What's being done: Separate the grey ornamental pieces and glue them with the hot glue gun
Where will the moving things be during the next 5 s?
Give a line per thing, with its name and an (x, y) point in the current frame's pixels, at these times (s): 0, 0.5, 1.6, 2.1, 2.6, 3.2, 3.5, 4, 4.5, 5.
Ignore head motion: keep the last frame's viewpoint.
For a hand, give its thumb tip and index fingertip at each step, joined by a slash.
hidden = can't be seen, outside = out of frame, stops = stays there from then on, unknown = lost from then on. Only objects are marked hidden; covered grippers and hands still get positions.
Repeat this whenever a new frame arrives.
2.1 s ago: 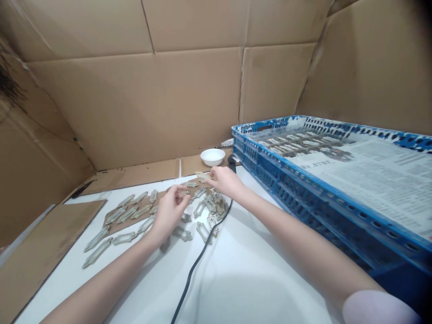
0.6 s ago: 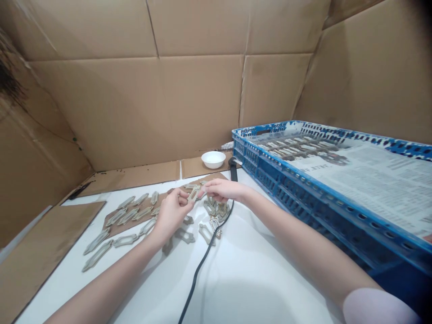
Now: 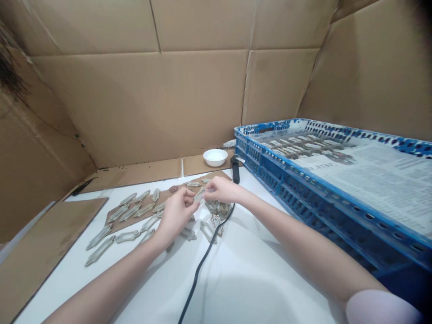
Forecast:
grey ornamental piece: (199, 195) (200, 196) (250, 201) stops
grey ornamental piece: hidden hidden hidden (206, 191) (204, 189) (203, 191) (202, 190) (205, 190) (197, 190) (240, 178)
left hand: (198, 202)/(195, 198) (199, 202)/(196, 199) (209, 201)/(208, 198) (210, 201)/(204, 202) (202, 190)/(200, 184) (205, 195)/(202, 188) (203, 194)/(200, 191) (201, 192)/(197, 190) (198, 189)/(193, 188) (199, 190)/(198, 190)
right hand: (204, 197)/(212, 200) (202, 193)/(214, 195) (209, 183)/(210, 188) (212, 184)/(216, 186) (209, 193)/(213, 195) (208, 194)/(215, 199) (207, 195)/(211, 201) (212, 180)/(214, 191) (206, 196)/(200, 189) (243, 184)/(245, 182)

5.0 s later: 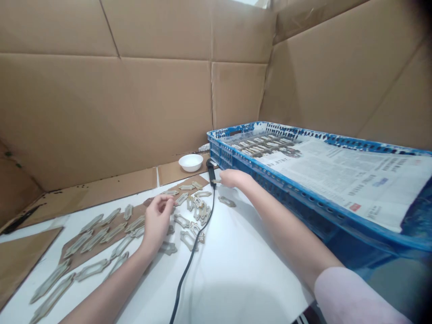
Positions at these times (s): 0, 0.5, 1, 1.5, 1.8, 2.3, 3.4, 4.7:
grey ornamental piece: (216, 181) (224, 189) (228, 188) stops
grey ornamental piece: hidden hidden hidden (188, 202) (197, 205) (201, 212) (207, 204) (224, 220)
left hand: (175, 200)/(175, 200) (186, 210)/(189, 210) (192, 206)/(191, 207) (184, 207)/(186, 198) (194, 212)/(197, 202) (208, 216)/(205, 204) (203, 212)/(204, 202) (205, 204)/(200, 202)
right hand: (220, 187)/(222, 184) (223, 188)/(226, 185) (216, 203)/(208, 208) (211, 205)/(214, 208) (212, 205)/(211, 206) (206, 210)/(210, 211) (203, 207)/(213, 202) (228, 201)/(223, 203)

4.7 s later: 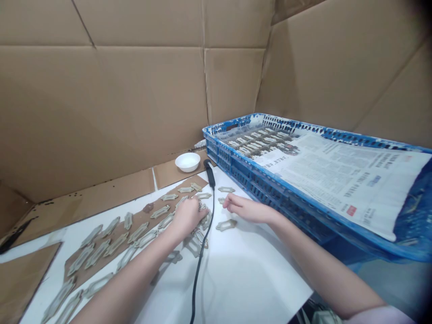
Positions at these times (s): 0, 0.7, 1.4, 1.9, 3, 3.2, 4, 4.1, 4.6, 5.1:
grey ornamental piece: hidden (184, 202) (188, 208) (189, 209) (188, 210) (186, 210) (205, 204) (218, 197) (231, 194) (230, 197)
left hand: (206, 209)/(200, 206) (183, 206)/(187, 203) (189, 213)/(194, 204) (190, 215)/(194, 208) (191, 211)/(195, 213) (190, 211)/(193, 212) (192, 210)/(188, 200) (192, 212)/(191, 204) (193, 216)/(193, 217) (197, 216)/(198, 206)
right hand: (229, 206)/(224, 208) (189, 203)/(192, 209) (193, 208)/(197, 212) (193, 208)/(198, 203) (188, 215)/(197, 206) (187, 213)/(196, 207) (208, 208)/(212, 203) (222, 201)/(226, 199) (236, 197)/(240, 197) (232, 195)/(235, 193)

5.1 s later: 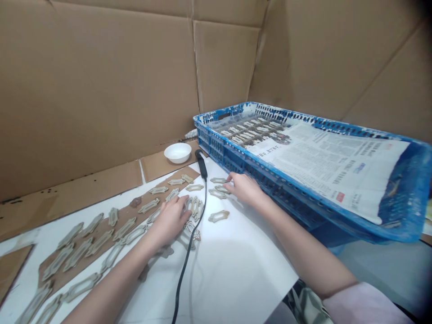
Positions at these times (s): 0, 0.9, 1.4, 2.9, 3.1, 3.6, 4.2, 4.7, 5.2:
grey ornamental piece: hidden (182, 201) (195, 206) hidden hidden hidden hidden hidden hidden
grey ornamental piece: hidden hidden hidden hidden hidden (189, 226) (186, 205) (201, 204) (198, 210)
left hand: (189, 209)/(190, 199) (181, 205)/(180, 202) (196, 211)/(196, 202) (182, 204)/(183, 205) (181, 202)/(182, 200) (189, 231)/(194, 227) (186, 206)/(184, 208) (196, 213)/(195, 212) (196, 214)/(200, 209)
right hand: (225, 186)/(228, 185) (211, 197)/(212, 200) (204, 204)/(213, 204) (211, 199)/(212, 201) (212, 199)/(207, 204) (208, 199)/(212, 203) (201, 211)/(215, 215) (202, 210)/(215, 213) (204, 213)/(215, 216)

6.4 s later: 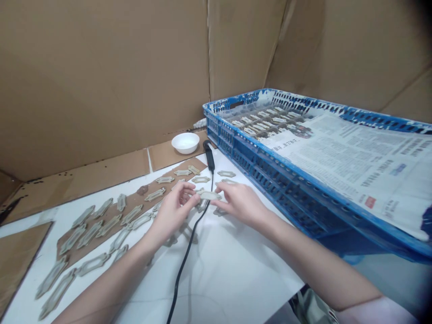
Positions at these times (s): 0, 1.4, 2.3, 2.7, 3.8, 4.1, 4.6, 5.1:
grey ornamental piece: (209, 195) hidden hidden hidden (224, 187) (224, 187) hidden hidden
grey ornamental piece: hidden (196, 198) (206, 200) (209, 208) (238, 191) (239, 195) hidden hidden
grey ornamental piece: hidden hidden hidden hidden (203, 203) (202, 205) (192, 197) (182, 184)
left hand: (198, 195)/(196, 191) (192, 205)/(192, 206) (202, 206)/(201, 200) (204, 211)/(208, 206) (196, 211)/(202, 212) (199, 216)/(199, 217) (187, 206)/(191, 196) (180, 195)/(183, 181)
right hand: (212, 202)/(217, 196) (220, 189)/(213, 188) (211, 204)/(217, 207) (214, 209)/(219, 210) (243, 193)/(245, 190) (249, 198)/(246, 195) (226, 192)/(211, 185) (193, 185)/(192, 179)

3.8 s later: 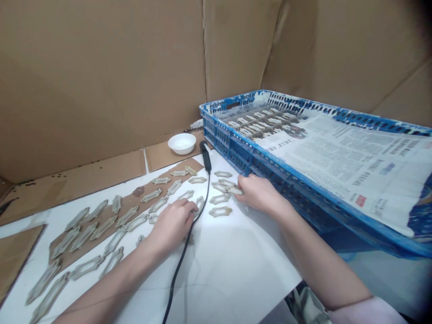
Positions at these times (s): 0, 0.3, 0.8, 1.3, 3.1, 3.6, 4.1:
grey ornamental piece: (234, 191) (235, 196) hidden hidden hidden hidden (240, 198)
grey ornamental piece: (198, 203) (197, 206) (187, 198) (177, 185) (152, 175) (171, 187) hidden
left hand: (192, 212)/(198, 213) (195, 217)/(195, 217) (183, 207)/(187, 196) (175, 196)/(178, 182) (152, 176)/(156, 171) (170, 192)/(174, 186) (191, 206)/(201, 206)
right hand: (239, 194)/(241, 190) (244, 198)/(242, 196) (222, 192)/(207, 186) (188, 186)/(187, 180) (201, 165)/(206, 154) (200, 164)/(208, 159) (207, 161)/(215, 160)

